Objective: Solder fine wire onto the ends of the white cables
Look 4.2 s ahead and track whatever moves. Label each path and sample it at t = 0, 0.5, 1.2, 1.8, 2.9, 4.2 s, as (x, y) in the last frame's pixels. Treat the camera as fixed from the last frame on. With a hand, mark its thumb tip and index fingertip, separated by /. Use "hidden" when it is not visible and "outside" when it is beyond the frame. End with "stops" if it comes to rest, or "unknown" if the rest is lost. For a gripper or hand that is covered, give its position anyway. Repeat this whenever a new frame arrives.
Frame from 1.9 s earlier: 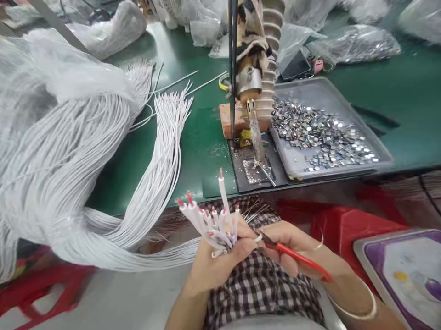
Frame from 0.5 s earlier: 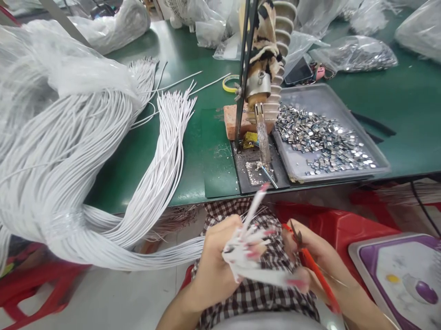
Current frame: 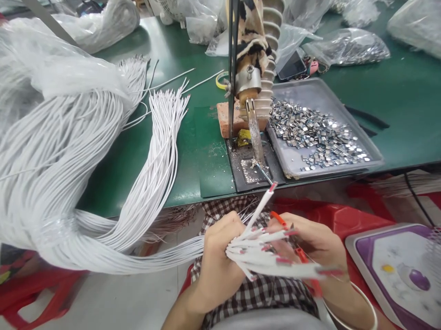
bunch of white cables: (245, 250) (235, 247) (239, 248) (237, 235) (240, 243) (231, 247)
red-handled scissors: (295, 249) (273, 251) (275, 252) (275, 251) (270, 247) (268, 246)
thin solder wire: (316, 277) (306, 273) (308, 277) (304, 272) (305, 277) (301, 278)
left hand: (257, 234)/(259, 251) (246, 225)/(252, 237) (251, 225)/(257, 241) (251, 227)/(254, 245) (248, 226)/(251, 243) (246, 228)/(254, 243)
right hand: (268, 236)/(269, 242) (245, 255)/(269, 245) (256, 235)/(269, 244) (251, 244)/(261, 245) (259, 234)/(267, 239) (257, 231)/(264, 242)

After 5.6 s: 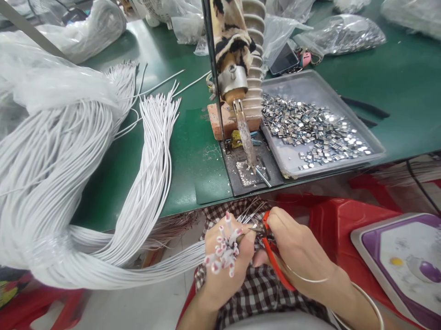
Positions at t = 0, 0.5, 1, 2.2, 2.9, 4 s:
bunch of white cables: (225, 249) (226, 248) (224, 243) (228, 241) (231, 244) (242, 249)
red-handled scissors: (269, 246) (270, 246) (275, 249) (273, 243) (274, 247) (292, 245)
thin solder wire: (307, 280) (310, 285) (309, 275) (304, 264) (312, 278) (324, 264)
left hand: (246, 230)/(252, 239) (245, 230)/(251, 246) (248, 229)/(254, 246) (248, 226)/(255, 234) (249, 226)/(252, 243) (259, 233)/(260, 256)
right hand: (260, 234)/(265, 239) (264, 229)/(269, 239) (254, 241)/(261, 247) (253, 259)/(262, 238) (248, 248)/(260, 239) (267, 248)/(263, 241)

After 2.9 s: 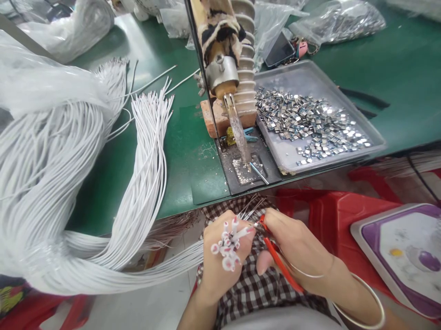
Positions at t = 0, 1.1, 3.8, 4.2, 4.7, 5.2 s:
bunch of white cables: (229, 244) (240, 248) (215, 230) (230, 244) (236, 239) (214, 217)
red-handled scissors: (271, 246) (288, 243) (375, 96) stops
thin solder wire: (311, 275) (323, 262) (348, 239) (309, 224) (297, 206) (337, 136)
left hand: (247, 225)/(250, 242) (256, 232)/(258, 255) (246, 225)/(247, 231) (255, 227)/(256, 232) (256, 224)/(254, 235) (242, 210)/(250, 212)
right hand: (246, 247)/(258, 237) (265, 247)/(260, 241) (312, 225)/(280, 204) (259, 224)/(254, 229) (255, 218)/(257, 233) (299, 143)/(297, 148)

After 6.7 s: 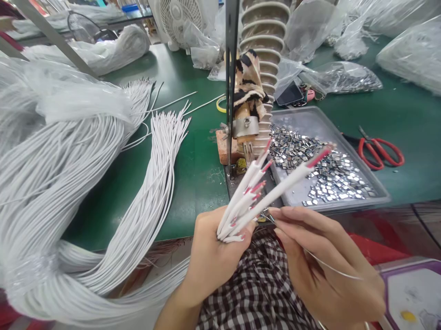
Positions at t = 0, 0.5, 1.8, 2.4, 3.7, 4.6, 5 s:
bunch of white cables: (234, 218) (235, 219) (231, 217) (215, 236) (220, 254) (218, 241) (215, 238)
thin solder wire: (327, 266) (327, 266) (321, 262) (348, 262) (331, 295) (336, 240) (338, 222)
left hand: (247, 220)/(251, 231) (247, 221)/(252, 232) (250, 222)/(249, 237) (250, 244)/(257, 257) (251, 259)/(253, 271) (251, 242)/(253, 248) (244, 236)/(251, 250)
right hand: (284, 233)/(275, 227) (279, 232)/(274, 226) (279, 234)/(274, 227) (280, 242)/(278, 235) (267, 263)/(257, 272) (296, 174)/(297, 177) (291, 208)/(280, 207)

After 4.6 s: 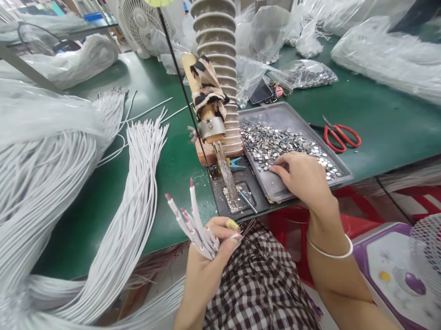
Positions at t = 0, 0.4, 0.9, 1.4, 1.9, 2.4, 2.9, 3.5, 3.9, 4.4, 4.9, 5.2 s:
bunch of white cables: (203, 240) (201, 238) (211, 236) (217, 233) (206, 219) (203, 209) (203, 207) (201, 206) (205, 204) (201, 205) (203, 210) (192, 227)
thin solder wire: (305, 219) (306, 203) (286, 215) (282, 218) (297, 224) (292, 236) (286, 231) (286, 228) (299, 223) (289, 233) (292, 217) (299, 217)
small metal connector: hidden (265, 205) (250, 218) (246, 222) (243, 214) (241, 206) (241, 208) (240, 208) (243, 205) (241, 204) (243, 208) (259, 224)
left hand: (235, 235)/(239, 241) (228, 231)/(236, 244) (233, 230)/(243, 243) (235, 231)/(239, 242) (232, 224)/(237, 233) (230, 214)/(235, 222) (232, 215)/(234, 221) (231, 216)/(231, 224) (232, 216)/(233, 226) (232, 216)/(231, 226) (236, 220)/(235, 228) (223, 222)/(229, 229)
right hand: (274, 165)/(275, 168) (268, 197)/(258, 198) (251, 217)/(248, 218) (247, 220)/(243, 221) (268, 219)/(258, 215) (257, 216)/(245, 215) (256, 218)/(249, 217) (254, 219)/(247, 218) (262, 211)/(256, 208) (252, 218)/(245, 216) (263, 208)/(249, 201) (264, 213)/(262, 215)

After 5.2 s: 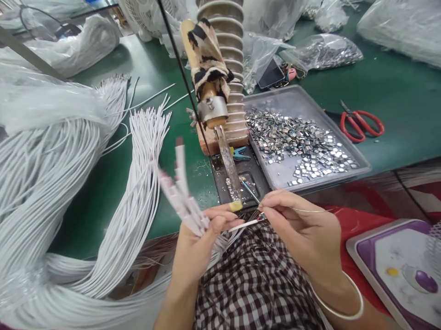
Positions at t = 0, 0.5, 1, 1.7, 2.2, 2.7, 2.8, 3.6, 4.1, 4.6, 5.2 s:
bunch of white cables: (193, 216) (217, 254) (212, 244) (196, 237) (201, 231) (209, 227) (211, 228) (209, 210) (210, 202) (207, 196) (207, 200)
thin solder wire: (307, 211) (288, 255) (285, 239) hidden hidden (307, 186) (292, 205) (298, 223) (298, 225) (298, 219) (296, 219)
small metal connector: hidden hidden hidden hidden (278, 162) (263, 195) (248, 217) (244, 203) (244, 195) stops
left hand: (225, 213)/(230, 221) (250, 260)/(247, 244) (238, 244)/(237, 252) (228, 236)/(234, 241) (234, 233)/(236, 232) (234, 224)/(238, 234) (234, 225)/(239, 238) (228, 213)/(234, 222) (228, 205)/(234, 216) (229, 206)/(233, 216) (231, 210)/(232, 222)
right hand: (268, 205)/(265, 207) (236, 253)/(229, 262) (246, 242)/(237, 256) (275, 189)/(268, 198) (281, 161)/(278, 165) (268, 188)/(264, 193) (255, 207)/(253, 216) (267, 211)/(258, 209) (258, 209)/(250, 201) (256, 206)/(249, 198) (261, 205)/(252, 199)

